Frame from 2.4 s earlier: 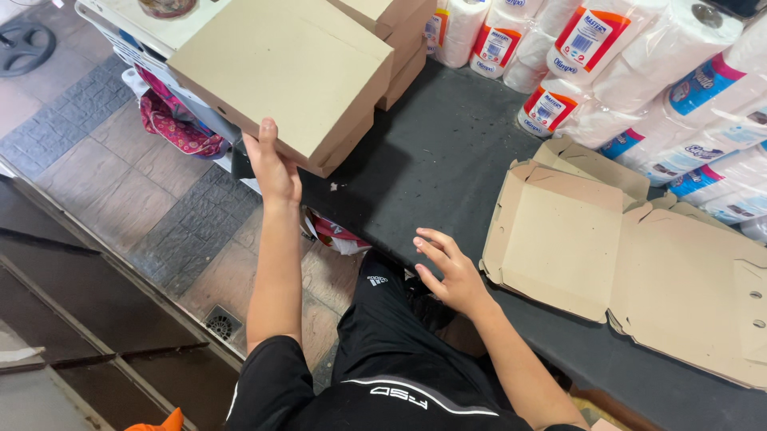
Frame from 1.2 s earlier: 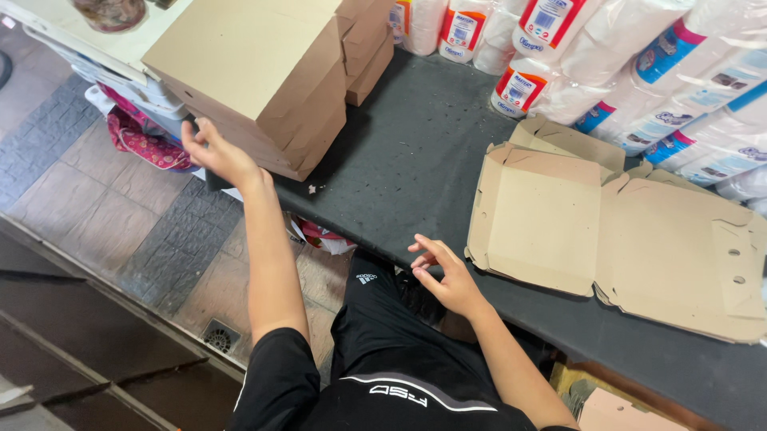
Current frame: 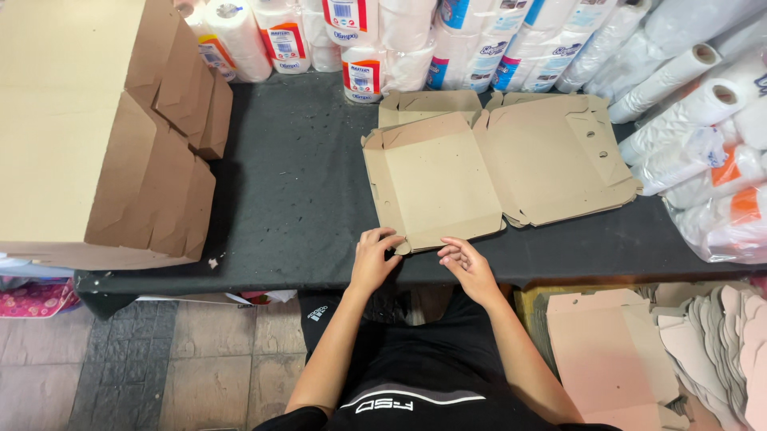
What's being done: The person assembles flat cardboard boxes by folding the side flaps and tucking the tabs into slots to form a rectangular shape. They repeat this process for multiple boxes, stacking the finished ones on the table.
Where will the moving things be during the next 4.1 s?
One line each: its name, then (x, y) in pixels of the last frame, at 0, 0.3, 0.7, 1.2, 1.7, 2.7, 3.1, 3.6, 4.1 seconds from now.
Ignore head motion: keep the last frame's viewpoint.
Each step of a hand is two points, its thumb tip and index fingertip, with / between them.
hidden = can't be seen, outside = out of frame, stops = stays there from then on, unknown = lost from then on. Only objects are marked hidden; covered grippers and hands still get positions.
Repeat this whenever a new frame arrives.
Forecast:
brown cardboard box blank with flaps: (489, 170) (489, 167) (493, 172) (493, 181) (494, 177) (500, 192) (502, 191) (496, 192) (496, 193)
left hand: (397, 257)/(402, 241) (405, 248)/(408, 243) (423, 253)/(421, 252) (437, 273)/(434, 270) (433, 254)/(434, 248) (446, 228)/(442, 198) (447, 240)/(452, 220) (429, 216)/(412, 182) (405, 158)/(394, 138)
right hand: (445, 260)/(443, 239) (450, 260)/(448, 239) (448, 258)/(448, 234) (450, 259)/(447, 247) (464, 243)/(461, 238) (463, 231)/(455, 222) (461, 238)/(455, 229) (459, 250)/(452, 243) (451, 271)/(445, 267)

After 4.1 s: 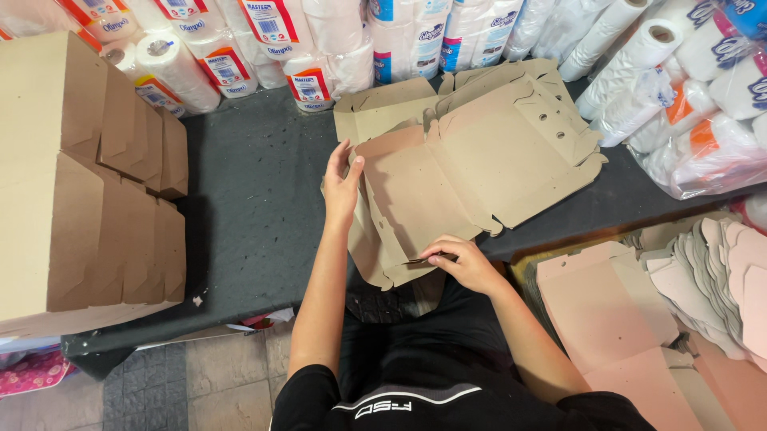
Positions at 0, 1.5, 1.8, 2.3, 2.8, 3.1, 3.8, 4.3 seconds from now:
left hand: (361, 158)/(347, 140) (358, 157)/(358, 158) (356, 164)/(356, 165) (357, 180)/(357, 179) (354, 177)/(355, 180) (355, 176)/(348, 166) (455, 263)/(457, 235) (436, 232)/(435, 233)
right hand: (429, 260)/(422, 257) (426, 263)/(419, 262) (425, 269)/(418, 267) (424, 272)/(415, 269) (423, 267)/(416, 266) (422, 260)/(419, 253) (497, 231)/(497, 221) (520, 230)/(520, 227)

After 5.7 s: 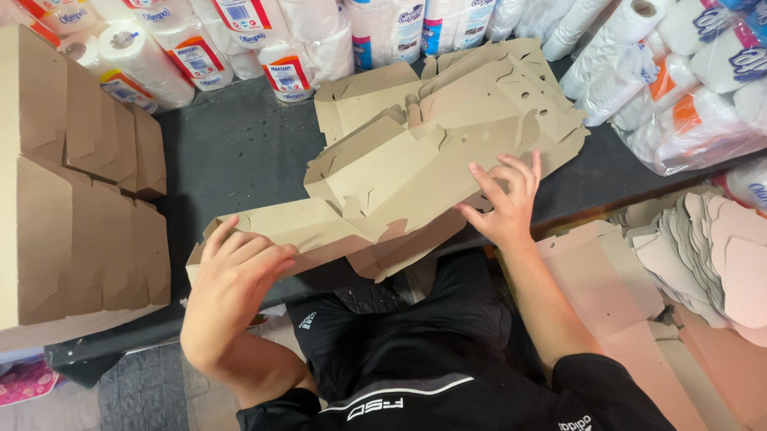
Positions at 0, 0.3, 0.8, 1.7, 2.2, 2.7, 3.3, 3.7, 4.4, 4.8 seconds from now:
brown cardboard box blank with flaps: (366, 201) (360, 193) (351, 204) (345, 198) (353, 198) (354, 200) (353, 197) (345, 193) (314, 213) (303, 217)
left hand: (293, 261)/(292, 253) (279, 239)/(275, 232) (370, 249)/(356, 229) (360, 237)/(362, 223) (374, 243)/(369, 238) (380, 242)/(372, 237) (378, 238)/(368, 235) (388, 244)/(370, 207) (326, 251)/(312, 205) (322, 250)/(293, 210)
right hand: (451, 198)/(470, 164) (433, 185)/(433, 157) (409, 170)/(409, 158) (377, 181)/(381, 175) (378, 193)/(397, 188) (382, 196)/(399, 188) (383, 191)/(400, 185) (381, 183)/(397, 176) (414, 151)/(419, 117) (413, 159)/(409, 144)

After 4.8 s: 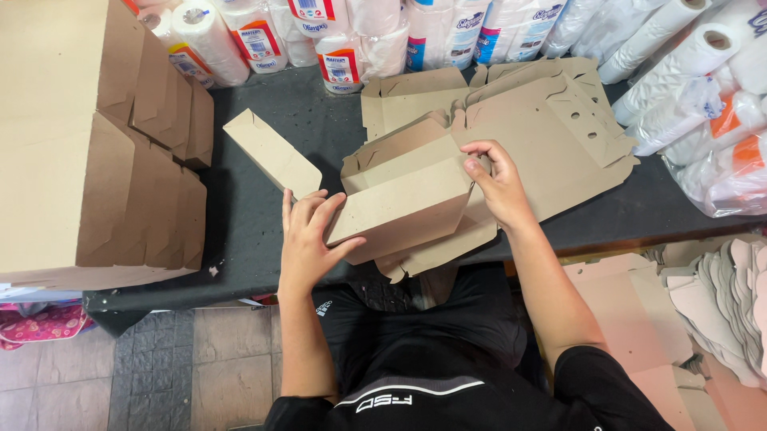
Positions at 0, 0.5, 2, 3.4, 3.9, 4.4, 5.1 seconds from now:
brown cardboard box blank with flaps: (350, 204) (342, 204) (338, 206) (301, 217) (279, 216) (274, 218) (274, 220)
left hand: (363, 238)/(342, 195) (354, 239)/(325, 198) (355, 241)/(329, 197) (310, 260)/(280, 224) (333, 253)/(302, 209) (352, 251)/(313, 202) (341, 262)/(326, 217)
right hand: (466, 161)/(463, 146) (471, 170)/(482, 139) (464, 168)/(457, 140) (400, 216)/(400, 168) (365, 232)/(351, 183) (353, 253)/(331, 200) (349, 267)/(329, 211)

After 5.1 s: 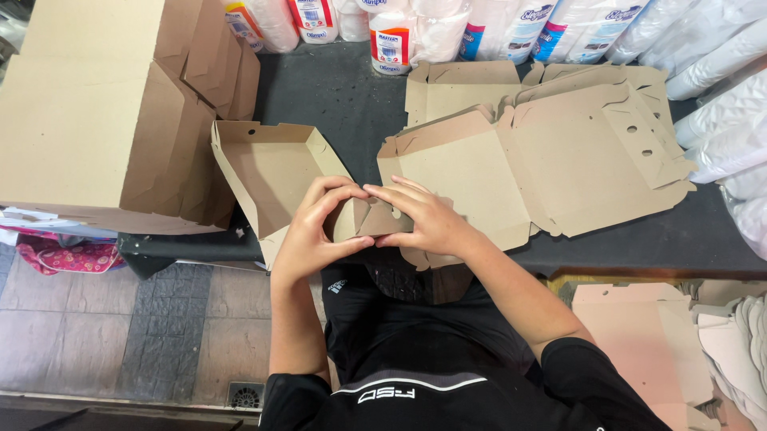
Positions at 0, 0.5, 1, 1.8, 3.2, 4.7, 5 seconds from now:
brown cardboard box blank with flaps: (314, 189) (312, 191) (317, 189) (361, 187) (348, 196) (372, 175) (394, 170)
left hand: (375, 241)/(367, 194) (374, 245)/(367, 195) (369, 234)/(346, 184) (320, 242)/(280, 187) (315, 238)/(284, 195) (225, 250)/(226, 199) (271, 222)/(272, 177)
right hand: (379, 248)/(368, 188) (379, 247)/(369, 192) (391, 233)/(388, 177) (478, 187)/(500, 145) (421, 225)/(420, 181) (428, 230)/(445, 164) (453, 214)/(480, 149)

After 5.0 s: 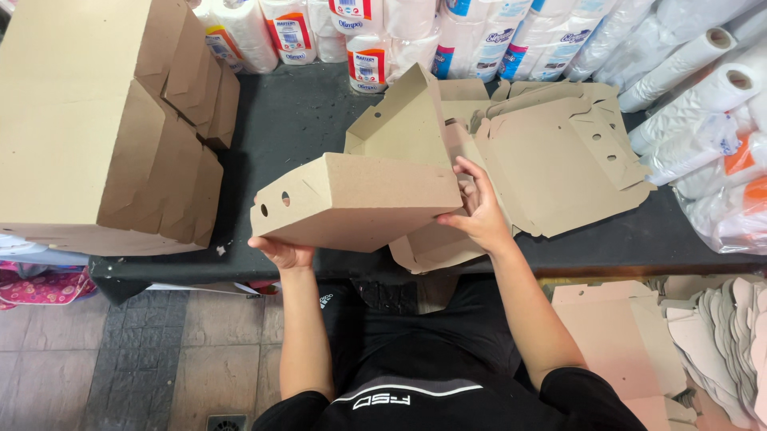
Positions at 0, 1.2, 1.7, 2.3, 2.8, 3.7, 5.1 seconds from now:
brown cardboard box blank with flaps: (378, 182) (439, 185) (448, 188) (454, 190) (469, 199) (462, 189) (451, 187)
left hand: (258, 236)/(258, 192) (404, 220)/(400, 185) (451, 243)/(456, 191) (447, 245)/(460, 213) (452, 233)/(454, 205) (457, 229)/(448, 195) (447, 246)/(452, 194)
right hand: (436, 223)/(458, 161) (455, 226)/(467, 179) (455, 239)/(460, 195) (478, 221)/(468, 203) (489, 199)/(488, 202) (479, 197)/(479, 191) (455, 241)/(459, 197)

